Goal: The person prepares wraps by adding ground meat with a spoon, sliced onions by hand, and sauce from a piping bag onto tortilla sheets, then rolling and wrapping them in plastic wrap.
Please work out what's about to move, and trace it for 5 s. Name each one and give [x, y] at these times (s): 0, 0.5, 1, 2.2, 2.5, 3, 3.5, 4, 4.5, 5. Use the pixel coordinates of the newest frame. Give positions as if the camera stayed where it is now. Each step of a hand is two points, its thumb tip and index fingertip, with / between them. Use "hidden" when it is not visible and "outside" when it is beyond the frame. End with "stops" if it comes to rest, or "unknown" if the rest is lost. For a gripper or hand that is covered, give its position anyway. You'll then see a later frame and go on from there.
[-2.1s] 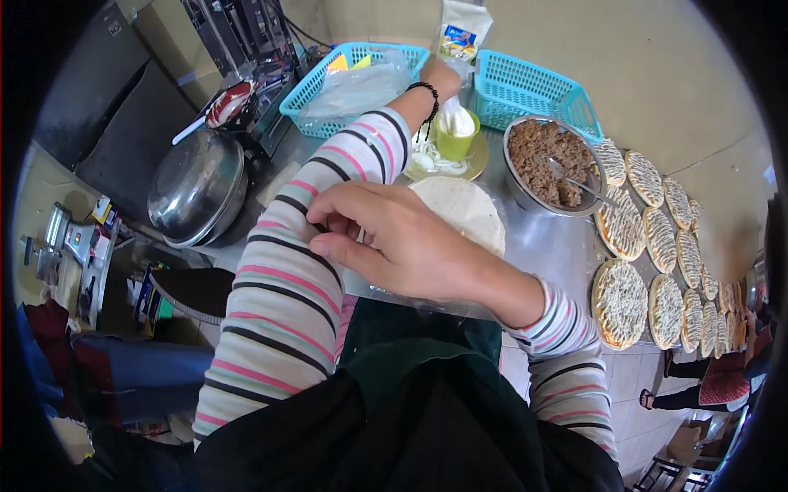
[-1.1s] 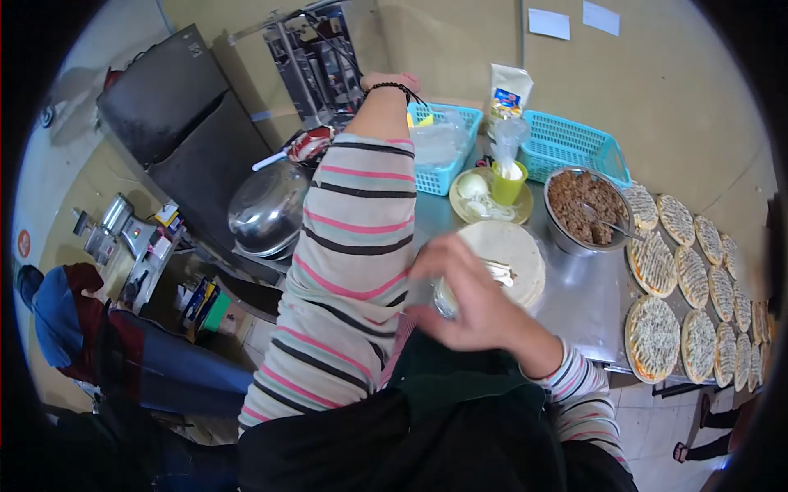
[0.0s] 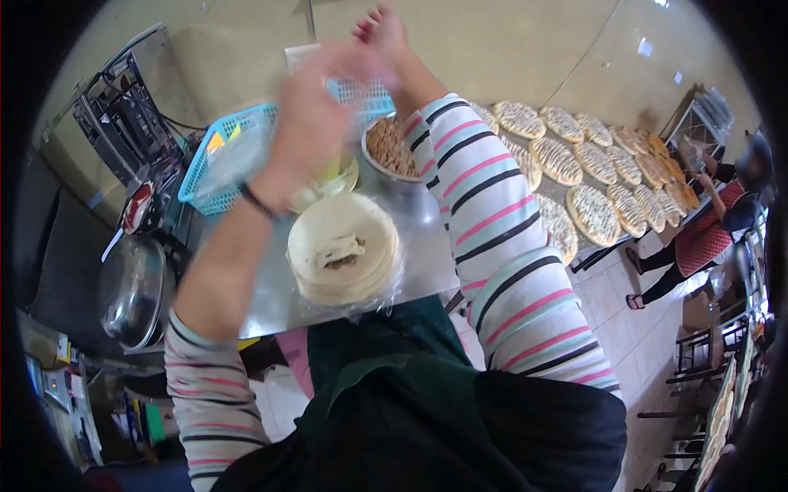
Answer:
tortilla with meat filling: [341, 246] [341, 246] [341, 246] [330, 241] [327, 238] [332, 234] [330, 237] [325, 244] [327, 242] [332, 245]
left hand: [355, 78]/[351, 63] [493, 184]/[470, 174] [425, 233]/[410, 223] [318, 259]/[317, 256] [314, 249]/[313, 249] [321, 233]/[320, 235] [319, 231]/[319, 225] [319, 229]/[319, 229] stops
right hand: [368, 10]/[357, 10] [383, 28]/[387, 19] [392, 60]/[401, 58] [370, 268]/[363, 251] [366, 268]/[351, 252] [355, 275]/[340, 252] [339, 256]/[332, 233] [336, 263]/[328, 244] [327, 266]/[316, 243] [358, 257]/[341, 236]

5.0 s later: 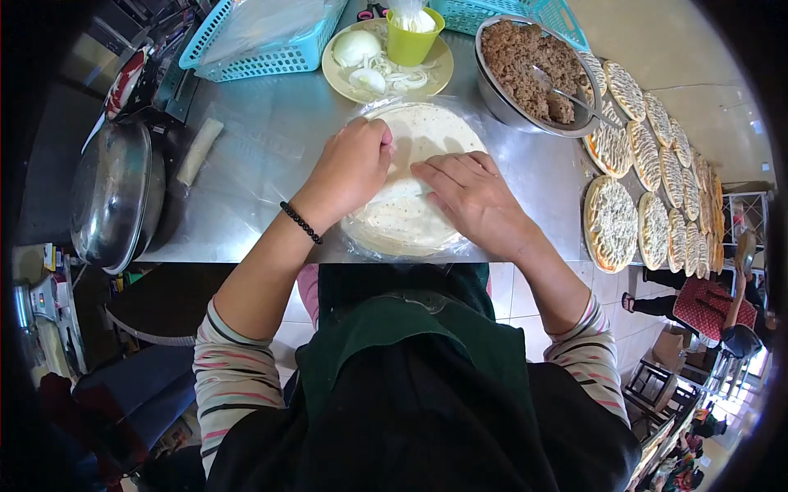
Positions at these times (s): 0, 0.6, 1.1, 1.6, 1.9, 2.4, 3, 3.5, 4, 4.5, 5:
tortilla with meat filling: [406, 172] [445, 166] [438, 154] [442, 153] [437, 150] [430, 155] [441, 159] [443, 155] [443, 163] [411, 181] [404, 190]
left hand: [386, 147]/[383, 141] [438, 200]/[455, 171] [449, 207]/[466, 178] [447, 209]/[463, 170] [450, 212]/[464, 169] [454, 214]/[467, 168] [454, 207]/[465, 164] [449, 211]/[456, 174] [444, 209]/[449, 170] [379, 164]/[351, 96] [358, 239]/[366, 236]
right hand: [438, 199]/[425, 165] [473, 177]/[477, 182] [489, 194]/[506, 168] [499, 214]/[503, 219] [507, 194]/[510, 195] [480, 177]/[489, 172] [492, 170]/[500, 164] [499, 184]/[501, 171] [461, 213]/[455, 161] [443, 218]/[412, 166] [416, 228]/[383, 189]

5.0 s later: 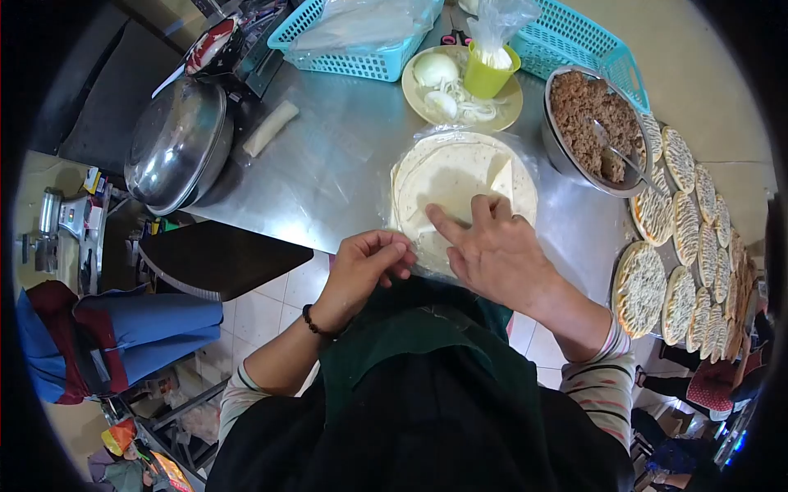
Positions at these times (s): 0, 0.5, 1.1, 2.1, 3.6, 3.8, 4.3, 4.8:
tortilla with meat filling: [456, 212] [457, 211] [464, 209] [470, 207] [469, 188] [477, 190] [472, 192] [470, 191]
left hand: [402, 247]/[409, 246] [419, 236]/[413, 240] [431, 237]/[432, 224] [446, 239]/[463, 207] [443, 194]/[455, 174] [446, 195]/[452, 173] [441, 191]/[448, 177] [442, 198]/[442, 170]
right hand: [458, 250]/[436, 207] [459, 249]/[444, 208] [472, 251]/[453, 209] [490, 231]/[483, 199] [496, 194]/[482, 174] [511, 199]/[508, 175] [504, 195]/[498, 177] [445, 155]/[427, 148]

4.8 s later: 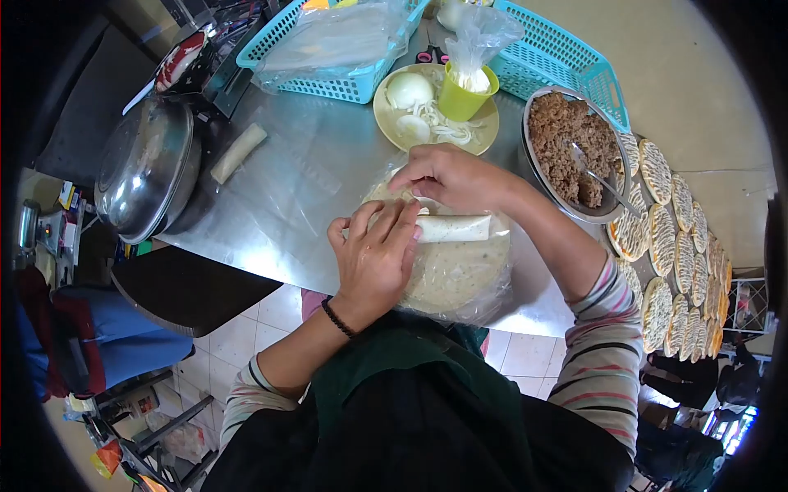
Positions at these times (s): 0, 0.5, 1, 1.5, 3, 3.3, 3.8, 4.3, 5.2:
tortilla with meat filling: [443, 228] [444, 226] [443, 226] [442, 222] [442, 248] [437, 254] [432, 272] [441, 265] [434, 283]
clear plastic wrap sheet: [449, 258] [449, 258] [449, 258] [449, 258] [449, 258] [432, 272] [431, 277] [446, 245] [438, 258]
left hand: [414, 235]/[415, 205] [409, 227]/[413, 202] [410, 227]/[413, 204] [410, 237]/[417, 204] [414, 277]/[425, 252] [395, 306]/[404, 292] [395, 294]/[397, 288] [406, 248]/[398, 247] [438, 230]/[453, 221]
right hand: [418, 188]/[399, 181] [452, 197]/[439, 193] [489, 243]/[478, 216] [486, 243]/[473, 212] [475, 269]/[466, 244] [468, 277]/[461, 250] [463, 292]/[454, 265] [491, 272]/[492, 269] [466, 289]/[463, 274]

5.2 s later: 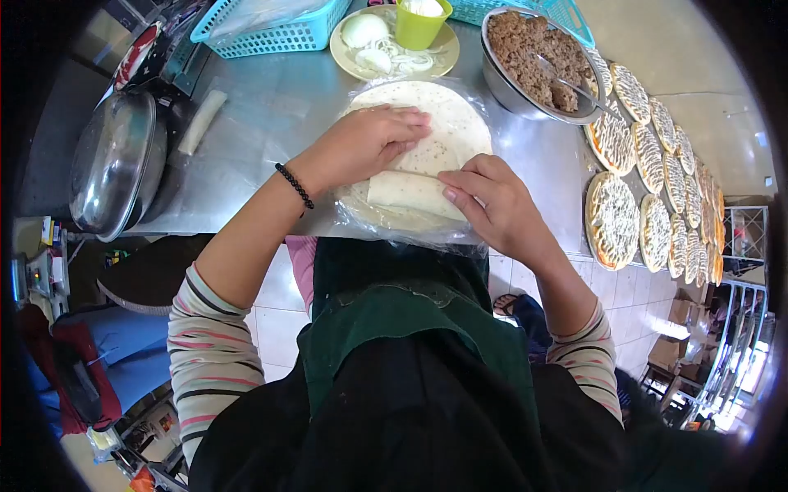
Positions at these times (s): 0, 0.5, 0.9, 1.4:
tortilla with meat filling: [416, 193] [415, 192] [419, 189] [402, 162]
clear plastic wrap sheet: [419, 182] [416, 184] [422, 179] [399, 145]
left hand: [412, 143]/[426, 133] [394, 244]/[398, 206] [385, 177]/[380, 172] [365, 140]/[373, 133]
right hand: [452, 196]/[446, 182] [442, 231]/[434, 189] [474, 198]/[468, 182] [440, 199]/[418, 160]

